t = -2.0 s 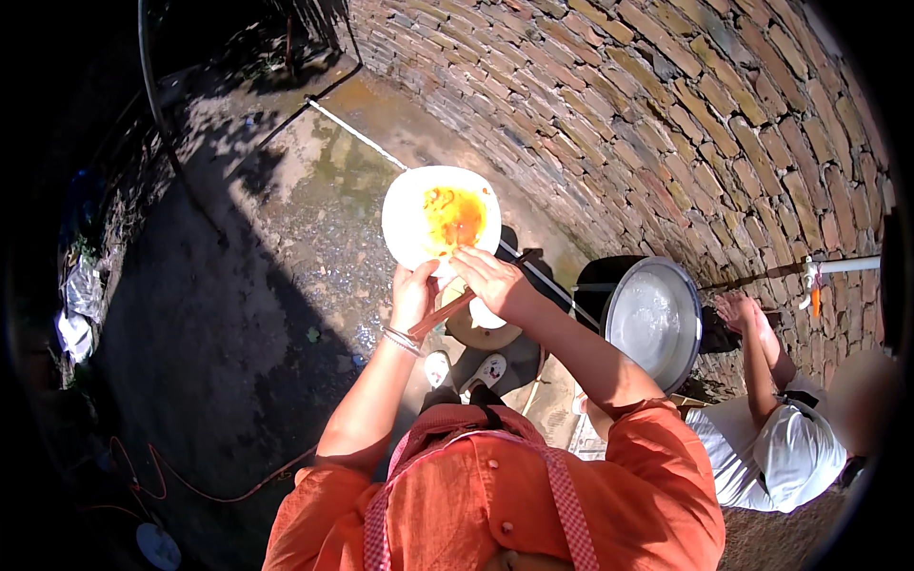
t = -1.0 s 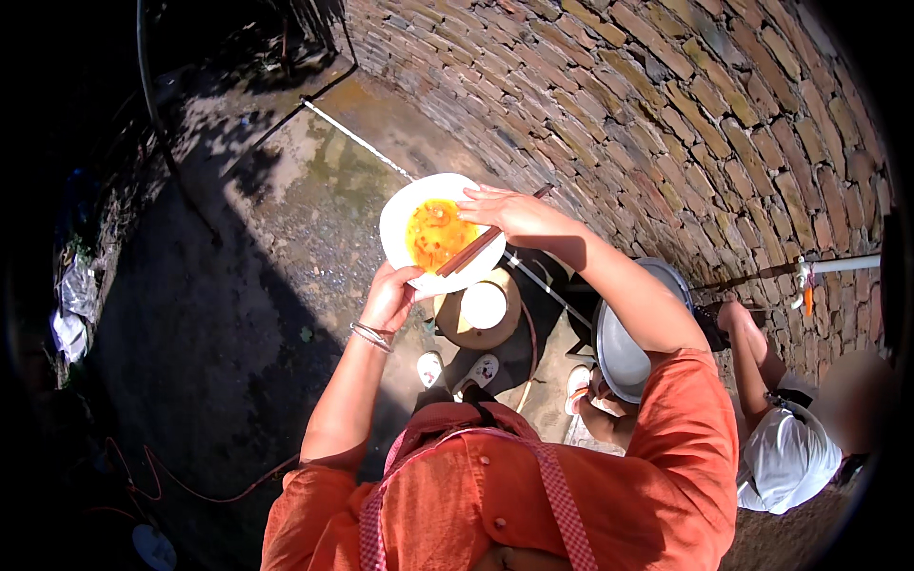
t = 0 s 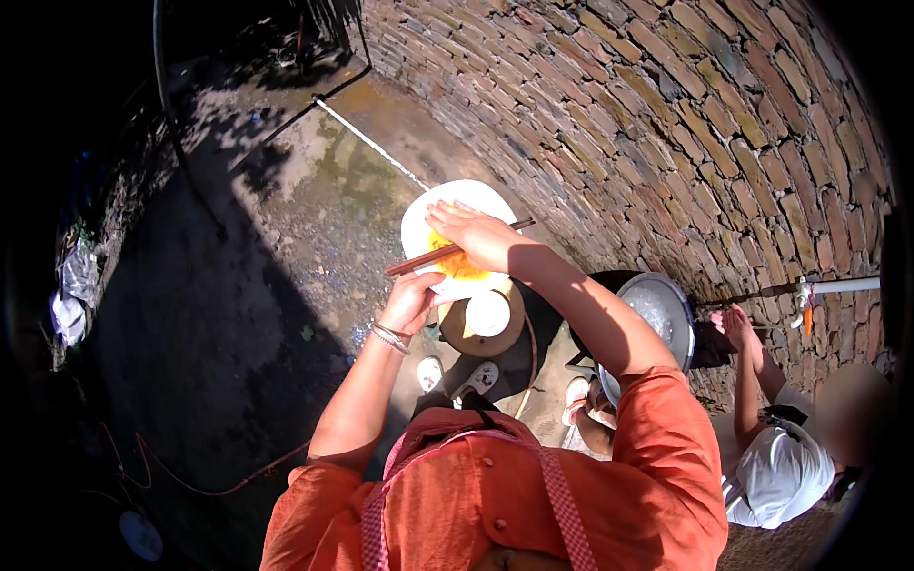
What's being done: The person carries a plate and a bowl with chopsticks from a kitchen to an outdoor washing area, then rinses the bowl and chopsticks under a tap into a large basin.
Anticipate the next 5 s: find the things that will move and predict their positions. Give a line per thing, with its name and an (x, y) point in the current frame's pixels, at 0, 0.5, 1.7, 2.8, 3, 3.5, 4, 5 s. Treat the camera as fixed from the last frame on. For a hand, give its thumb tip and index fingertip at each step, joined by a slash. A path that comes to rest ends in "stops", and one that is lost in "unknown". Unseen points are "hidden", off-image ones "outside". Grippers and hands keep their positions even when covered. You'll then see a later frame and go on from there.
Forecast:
white plate: (457, 238) (447, 236) (246, 187) (225, 388) (252, 340) (494, 275) (662, 315) (742, 319)
pair of dark brown chopsticks: (460, 247) (478, 263) (529, 281) (317, 298) (376, 289) (603, 360) (748, 350) (802, 318)
left hand: (443, 276)/(448, 254) (434, 271)/(440, 251) (238, 205)/(246, 200) (233, 402)/(226, 392) (264, 364)/(260, 351) (471, 301)/(475, 285) (651, 314)/(648, 310) (739, 304)/(730, 316)
right hand: (461, 239)/(434, 217) (481, 253)/(452, 241) (537, 294)/(516, 279) (340, 297)/(299, 281) (393, 293)/(365, 272) (596, 375)/(598, 356) (739, 349)/(732, 346) (796, 308)/(798, 301)

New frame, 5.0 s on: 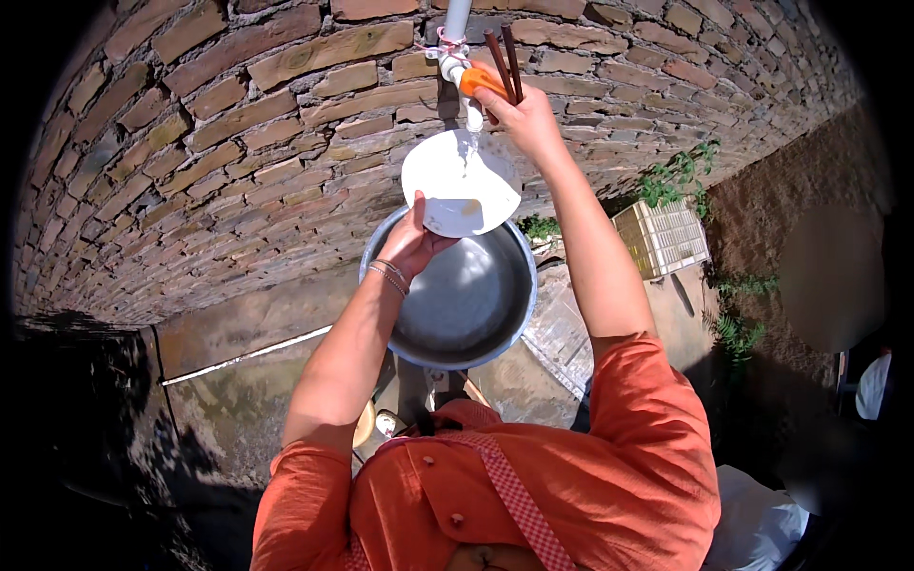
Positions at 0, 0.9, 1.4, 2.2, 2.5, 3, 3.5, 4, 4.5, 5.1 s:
white plate: (460, 183) (451, 198) (457, 199) (453, 198) (451, 197) (453, 198) (456, 205) (480, 230) (473, 240) (439, 237)
pair of dark brown chopsticks: (510, 79) (496, 175) (501, 166) (500, 167) (507, 157) (479, 232) (488, 170) (527, 260) (506, 280) (464, 287)
left hand: (422, 191)/(449, 196) (426, 206)/(449, 210) (436, 205)/(458, 210) (432, 206)/(453, 211) (429, 206)/(450, 210) (425, 208)/(445, 210) (430, 215)/(450, 219) (465, 250)/(460, 245) (447, 251)/(447, 249) (442, 263)/(439, 255)
right hand: (474, 93)/(475, 73) (477, 158)/(473, 147) (504, 138)/(478, 144) (513, 129)/(507, 158) (522, 130)/(491, 139) (481, 224)/(464, 217) (486, 179)/(493, 167) (509, 233)/(511, 244) (497, 248)/(495, 259) (457, 254)/(460, 264)

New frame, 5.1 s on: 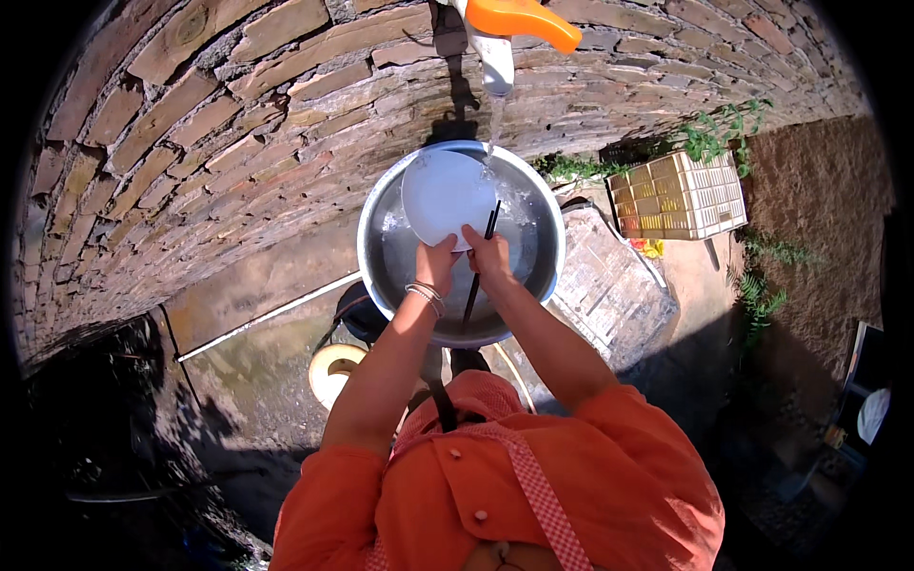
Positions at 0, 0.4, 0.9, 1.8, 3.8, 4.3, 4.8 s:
white plate: (448, 200) (454, 214) (471, 218) (495, 208) (479, 208) (489, 210) (496, 214)
pair of dark brown chopsticks: (481, 261) (510, 234) (524, 238) (540, 239) (524, 229) (535, 261) (526, 258)
left hand: (453, 235)/(450, 221) (438, 243)/(441, 233) (497, 223)/(479, 188) (464, 254)/(459, 218) (441, 210)/(457, 219) (448, 210)/(462, 205) (494, 207)/(486, 185)
right hand: (472, 221)/(476, 232) (494, 197)/(490, 209) (515, 200)/(513, 220) (540, 203)/(531, 221) (512, 219)/(509, 197) (529, 218)/(528, 228) (513, 224)/(525, 241)

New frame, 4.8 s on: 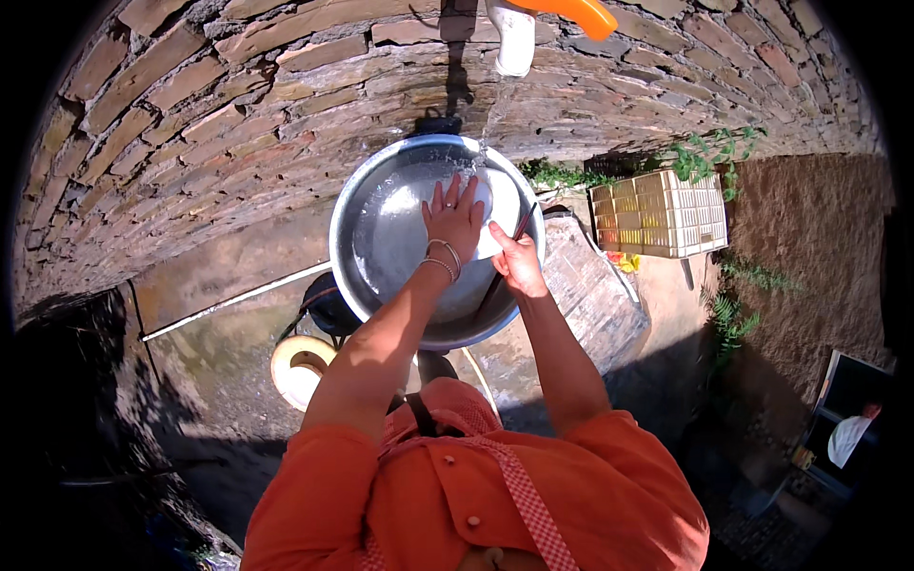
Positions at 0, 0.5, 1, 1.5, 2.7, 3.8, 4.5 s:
white plate: (480, 213) (474, 219) (469, 241) (477, 241) (317, 368) (287, 364) (287, 364)
small white bowl with red rim: hidden hidden hidden (294, 391) (296, 443) (480, 175) (503, 186)
pair of dark brown chopsticks: (506, 263) (517, 260) (522, 252) (537, 297) (354, 350) (508, 217) (514, 253)
left hand: (477, 207)/(471, 183) (441, 193)/(456, 200) (448, 225)/(457, 227) (328, 319)/(316, 316) (319, 457)/(309, 450) (434, 211)/(428, 200) (440, 220)/(428, 201)
right hand: (495, 225)/(506, 245) (518, 217)/(513, 222) (523, 258)/(508, 216) (522, 246)/(524, 257) (343, 356)/(357, 357) (505, 193)/(516, 162) (523, 205)/(533, 191)

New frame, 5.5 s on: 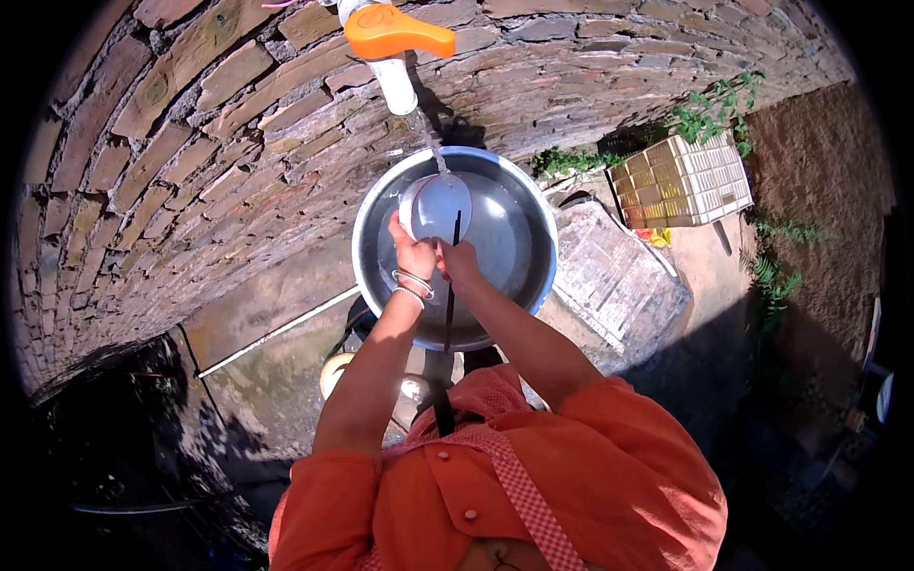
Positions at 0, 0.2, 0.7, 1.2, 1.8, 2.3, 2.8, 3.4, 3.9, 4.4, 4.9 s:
small white bowl with red rim: (436, 210) (428, 218) (432, 222) (429, 216) (434, 219) (438, 208) (439, 220) (457, 203) (468, 195) (448, 204) (435, 197)
pair of dark brown chopsticks: (453, 278) (461, 265) (472, 257) (455, 266) (475, 248) (477, 255) (475, 267) (481, 257) (493, 242) (436, 272) (441, 256)
left hand: (429, 241)/(409, 207) (417, 246)/(398, 216) (419, 250)/(399, 218) (415, 245)/(400, 217) (412, 239)/(407, 207) (413, 216)/(405, 218) (419, 201)/(406, 216) (432, 195)/(421, 204) (447, 222)/(435, 188) (430, 231)/(413, 196) (413, 221)/(403, 185)
right hand: (442, 235)/(443, 249) (444, 231)/(448, 242) (448, 223)/(456, 229) (442, 231)/(451, 229) (456, 215)/(460, 217) (462, 227)/(472, 218) (466, 240)/(477, 226) (475, 228)/(490, 215) (487, 207)/(488, 214) (443, 228)/(448, 233) (431, 216)/(433, 224)

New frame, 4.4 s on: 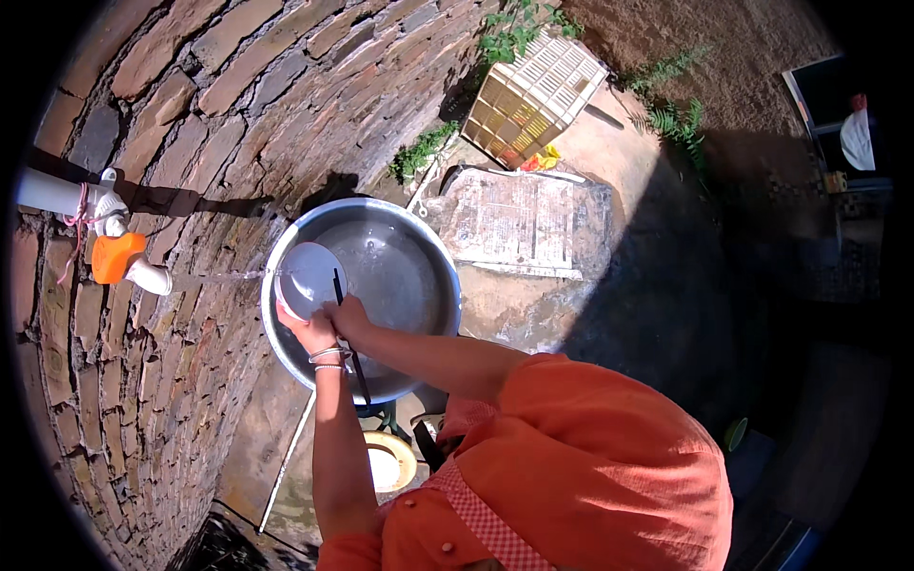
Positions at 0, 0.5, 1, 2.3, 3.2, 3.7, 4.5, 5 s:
small white bowl with red rim: (310, 281) (296, 282) (306, 283) (328, 284) (340, 270) (320, 289) (306, 293) (328, 302)
pair of dark brown chopsticks: (351, 335) (346, 319) (363, 296) (386, 289) (383, 301) (370, 333) (357, 333) (343, 244)
left hand: (319, 309)/(287, 288) (299, 311)/(272, 287) (305, 315)/(285, 287) (350, 301)/(341, 289) (327, 298)/(299, 273) (328, 313)/(290, 301) (314, 321)/(278, 306) (332, 334)/(333, 313)
right hand: (331, 295)/(340, 296) (315, 292)/(322, 297) (328, 276)/(337, 275) (343, 253)/(347, 270) (362, 275)/(361, 272) (344, 302)/(350, 302) (327, 304)/(333, 313) (314, 246)/(329, 241)

